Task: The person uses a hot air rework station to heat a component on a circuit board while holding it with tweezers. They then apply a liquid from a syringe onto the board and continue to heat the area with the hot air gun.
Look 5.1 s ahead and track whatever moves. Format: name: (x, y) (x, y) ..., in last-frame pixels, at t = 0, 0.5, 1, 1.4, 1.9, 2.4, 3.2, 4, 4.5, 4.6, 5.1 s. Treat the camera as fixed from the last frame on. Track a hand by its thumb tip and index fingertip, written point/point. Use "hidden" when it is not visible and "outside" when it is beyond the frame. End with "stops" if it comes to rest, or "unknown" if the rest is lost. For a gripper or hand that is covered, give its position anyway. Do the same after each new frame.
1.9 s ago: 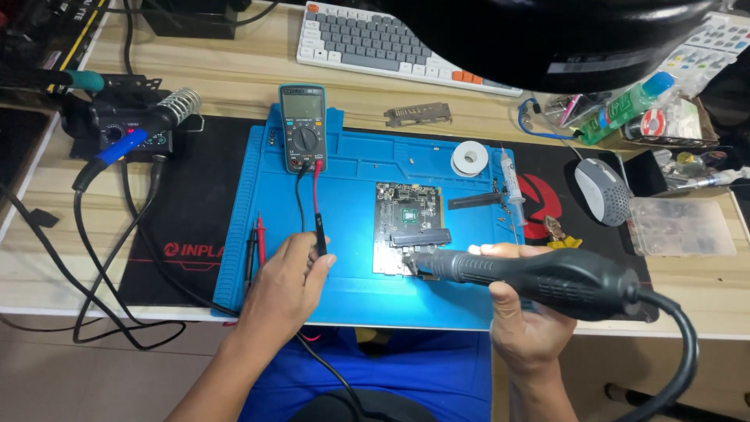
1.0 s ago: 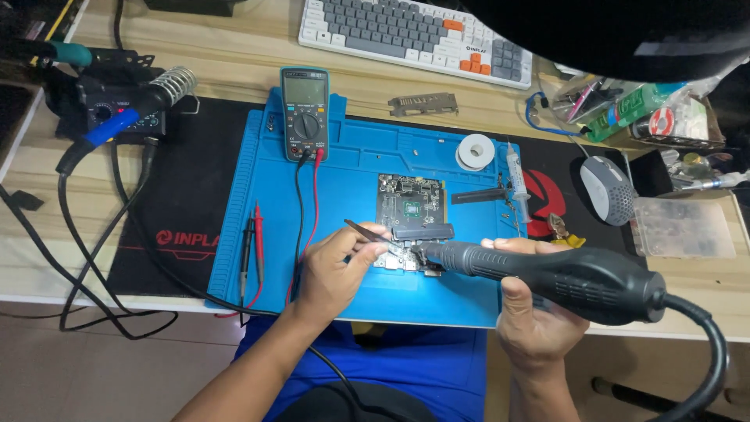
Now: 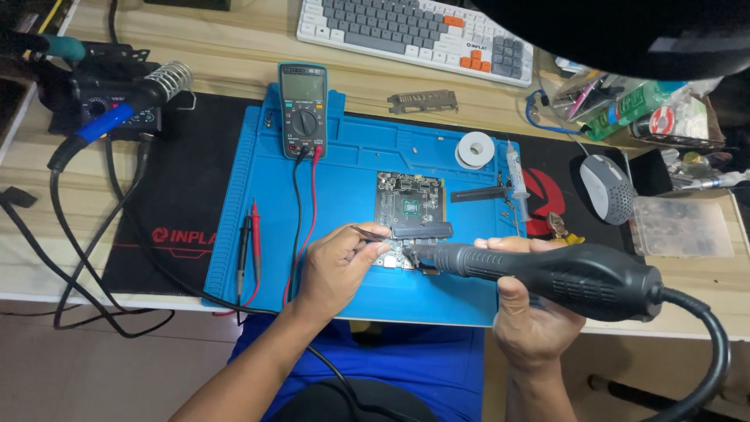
black tweezers: (375, 234) (375, 241) (373, 235) (358, 229) (365, 235) (368, 236) (371, 238) stops
left hand: (384, 246)/(364, 263) (386, 247)/(387, 237) (385, 247)/(379, 239) (367, 236)/(370, 226) (371, 240)/(370, 237) (377, 242)/(371, 246) (380, 246)/(379, 241) (380, 245)/(381, 239) stops

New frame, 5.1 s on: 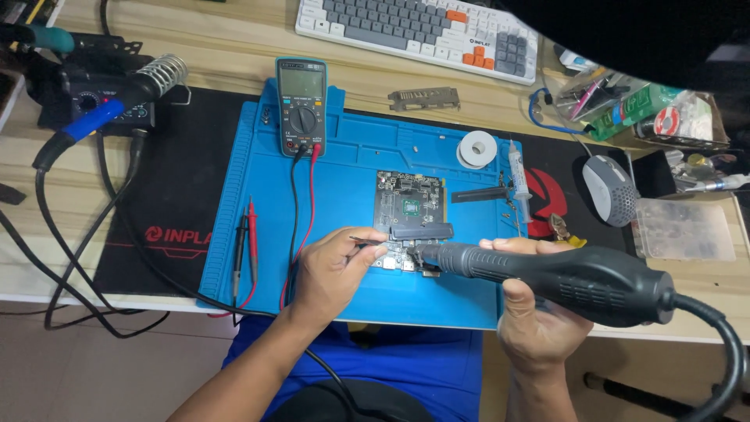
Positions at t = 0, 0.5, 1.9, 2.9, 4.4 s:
black tweezers: (373, 241) (373, 241) (374, 240) (371, 239) (344, 228)
left hand: (382, 248)/(383, 237) (382, 248)/(383, 237) (382, 247)/(379, 246) (381, 245)/(377, 247) (354, 227)/(353, 220)

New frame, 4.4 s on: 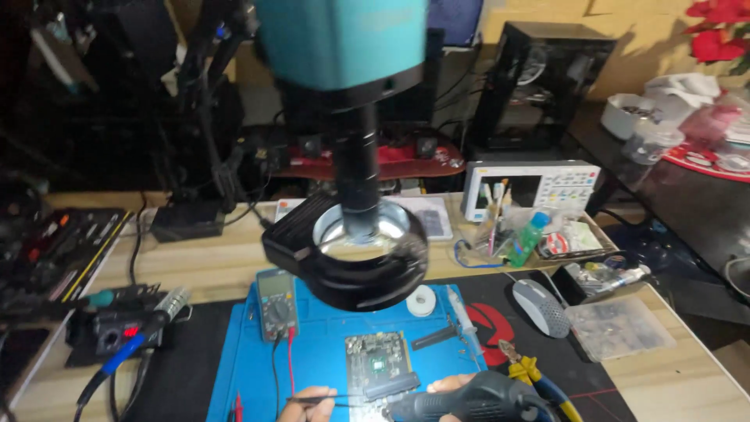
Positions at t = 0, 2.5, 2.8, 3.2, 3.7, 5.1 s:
black hot air gun: hidden (464, 419) (475, 408) (476, 408) (471, 406) (457, 417)
black tweezers: (322, 400) (326, 420) (332, 416) (346, 406) stops
left hand: (330, 397)/(330, 390) outside/(346, 415) (344, 415)/(349, 405) (352, 413)/(352, 408) (360, 411)/(348, 421) (356, 407)/(363, 406)

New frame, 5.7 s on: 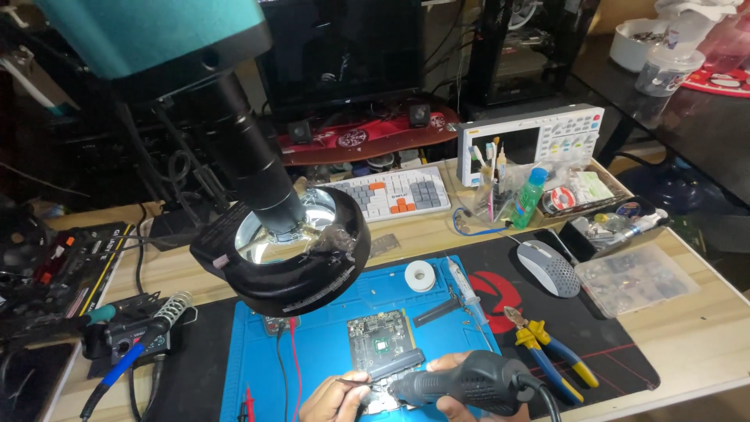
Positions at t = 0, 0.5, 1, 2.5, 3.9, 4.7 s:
black hot air gun: (464, 383) (465, 384) (468, 381) (466, 385) (495, 410) (446, 405)
black tweezers: (356, 381) (360, 384) hidden (361, 387) (323, 365) (324, 295)
left hand: (361, 384)/(370, 379) (367, 388)/(370, 382) (369, 389)/(366, 380) (369, 392)/(365, 390) (332, 365)/(334, 359) (331, 301)/(329, 305)
right hand: (438, 397)/(440, 365) (442, 394)/(442, 368) (440, 397)/(436, 374) (438, 399)/(446, 368) outside/(517, 406) outside

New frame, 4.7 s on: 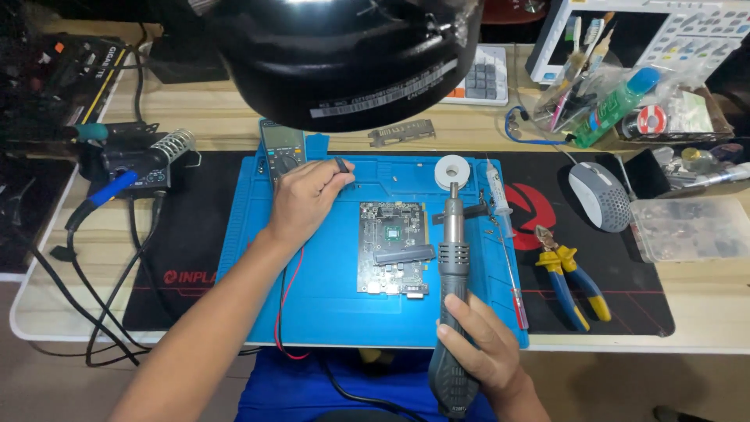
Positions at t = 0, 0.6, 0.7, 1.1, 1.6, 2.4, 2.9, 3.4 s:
black hot air gun: (454, 305) (449, 302) (449, 303) (453, 300) (440, 307) hidden hidden (322, 314)
black tweezers: (342, 168) (344, 168) (341, 167) (310, 221) (319, 242) (319, 266) hidden hidden
left hand: (350, 175)/(347, 178) (351, 176)/(346, 179) (350, 175)/(344, 179) (317, 229)/(293, 245) (317, 250)/(312, 234) unknown
right hand: (439, 338)/(441, 327) (437, 339)/(438, 326) (437, 340)/(438, 326) (436, 332)/(443, 325) (422, 337)/(428, 338) unknown

